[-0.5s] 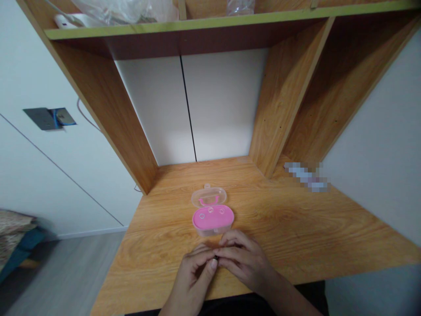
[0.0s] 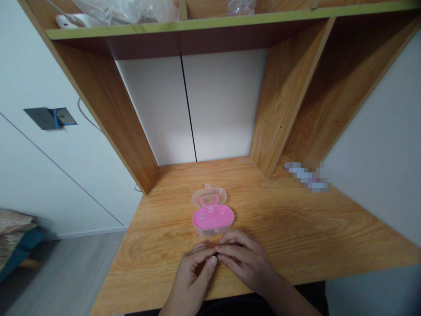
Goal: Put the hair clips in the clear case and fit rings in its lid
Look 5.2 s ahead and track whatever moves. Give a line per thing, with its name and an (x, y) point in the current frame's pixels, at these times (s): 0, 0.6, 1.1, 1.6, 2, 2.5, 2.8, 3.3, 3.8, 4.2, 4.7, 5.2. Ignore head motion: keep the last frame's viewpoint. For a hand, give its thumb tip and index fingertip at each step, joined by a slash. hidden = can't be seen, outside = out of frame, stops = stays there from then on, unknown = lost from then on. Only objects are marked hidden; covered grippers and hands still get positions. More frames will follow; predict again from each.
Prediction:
left hand: (219, 258)/(229, 253) (217, 257)/(223, 253) (216, 255)/(221, 251) (215, 254)/(224, 260) (214, 253)/(222, 252) (215, 261)/(225, 247) (218, 266)/(227, 245) (216, 259)/(226, 252) (218, 264)/(226, 261) stops

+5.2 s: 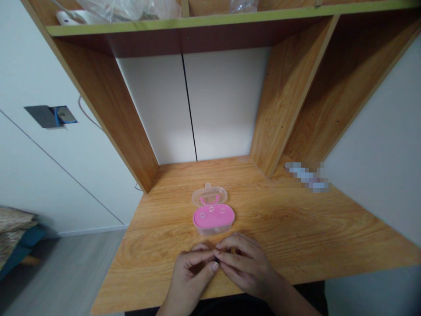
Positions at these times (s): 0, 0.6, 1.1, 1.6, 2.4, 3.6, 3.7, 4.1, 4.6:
clear plastic case with pink handle: (213, 218) (213, 218) (213, 218) (213, 218) (213, 220) (217, 228) stops
pink oval tray insert: (214, 216) (214, 216) (214, 216) (214, 216) (213, 218) (218, 231) stops
small dark ring: (217, 260) (218, 260) (218, 260) (215, 216) (212, 219) (219, 231) stops
small pale ring: (203, 215) (203, 215) (203, 215) (203, 215) (201, 214) (206, 228) (206, 228) hidden hidden
small pale ring: (212, 209) (212, 209) (212, 209) (212, 209) (211, 210) (215, 221) (215, 221) hidden hidden
small pale ring: (222, 211) (222, 211) (222, 211) (222, 212) (222, 214) (228, 224) (228, 224) hidden hidden
left hand: (219, 263)/(226, 258) (220, 263)/(226, 262) (218, 263)/(226, 259) (212, 253)/(219, 251) (200, 243)/(190, 221) (210, 245)/(198, 222) (210, 245)/(198, 221) (210, 243)/(196, 219) (211, 245)/(203, 223)
right hand: (223, 259)/(215, 256) (222, 263)/(215, 257) (224, 257)/(217, 254) (217, 217)/(216, 217) (224, 231)/(230, 201) (235, 249)/(237, 198) (234, 248)/(236, 199) (230, 239)/(229, 219) (227, 244)/(228, 223)

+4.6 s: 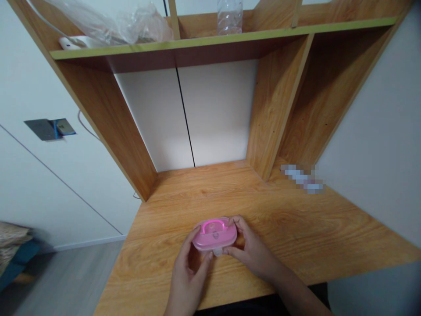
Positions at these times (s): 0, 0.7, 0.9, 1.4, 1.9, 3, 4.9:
clear plastic case with pink handle: (215, 237) (215, 237) (215, 238) (215, 237) (214, 238) (214, 237) (259, 171)
pink oval tray insert: (215, 235) (215, 235) (215, 235) (215, 235) (214, 236) (214, 235) (259, 169)
left hand: (209, 252)/(201, 229) (214, 258)/(202, 231) (213, 255)/(202, 231) (209, 254)/(201, 231) (206, 252)/(200, 231) (191, 252)/(185, 231) unknown
right hand: (225, 250)/(225, 229) (224, 259)/(225, 229) (223, 255)/(225, 229) (223, 253)/(223, 219) (224, 251)/(222, 223) (228, 281)/(210, 279) (237, 184)/(236, 188)

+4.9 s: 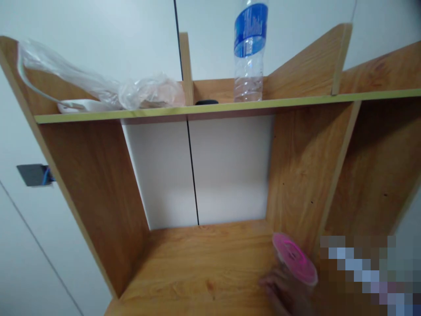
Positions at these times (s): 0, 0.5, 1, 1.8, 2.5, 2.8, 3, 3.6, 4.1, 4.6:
clear plastic case with pink handle: (294, 261) (293, 258) (291, 256) (234, 279) (232, 285) (232, 286) (232, 287) (231, 286) (230, 286) (226, 287)
pink oval tray insert: (295, 258) (293, 255) (291, 252) (234, 275) (232, 283) (232, 284) (232, 284) (231, 284) (230, 283) (226, 286)

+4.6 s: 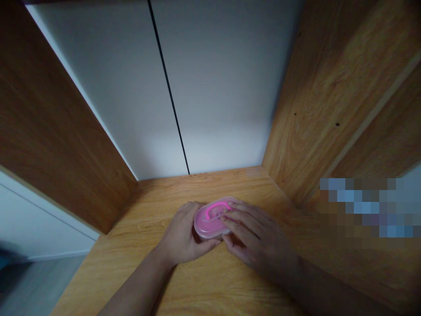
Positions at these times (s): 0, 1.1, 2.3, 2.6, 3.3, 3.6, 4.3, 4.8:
clear plastic case with pink handle: (216, 219) (217, 225) (213, 218) (218, 217) (219, 212) (218, 212) (216, 208) (215, 209)
pink oval tray insert: (216, 219) (217, 223) (213, 216) (218, 216) (220, 213) (219, 211) (217, 208) (216, 208)
left hand: (221, 241)/(213, 215) (223, 248)/(207, 224) (212, 238)/(203, 194) (212, 238)/(203, 193) (212, 234)/(190, 184) (212, 232)/(197, 185) (212, 226)/(205, 194) (210, 222)/(207, 197)
right hand: (231, 232)/(221, 220) (233, 237)/(225, 236) (228, 231)/(221, 223) (236, 220)/(233, 221) (234, 224)/(228, 200) (231, 225)/(227, 197) (233, 217)/(230, 196) (233, 217)/(231, 198)

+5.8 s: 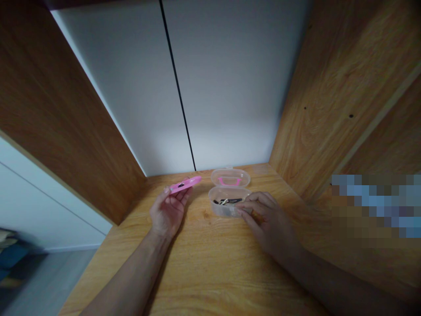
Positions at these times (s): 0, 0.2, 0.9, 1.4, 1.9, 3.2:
pink oval tray insert: (185, 184) (183, 187) (179, 196) (180, 202) (182, 200) (197, 204)
small dark ring: (181, 185) (181, 186) (183, 198) (185, 208) (187, 215) (208, 218)
small dark ring: hidden hidden (185, 197) (205, 213) stops
small pale ring: (200, 190) (196, 190) (186, 192) (183, 197) (185, 193) hidden
left hand: (169, 187)/(177, 187) (164, 184)/(178, 185) (167, 183)/(180, 177) (163, 187)/(178, 184) (170, 190)/(184, 184) (199, 203)/(207, 196)

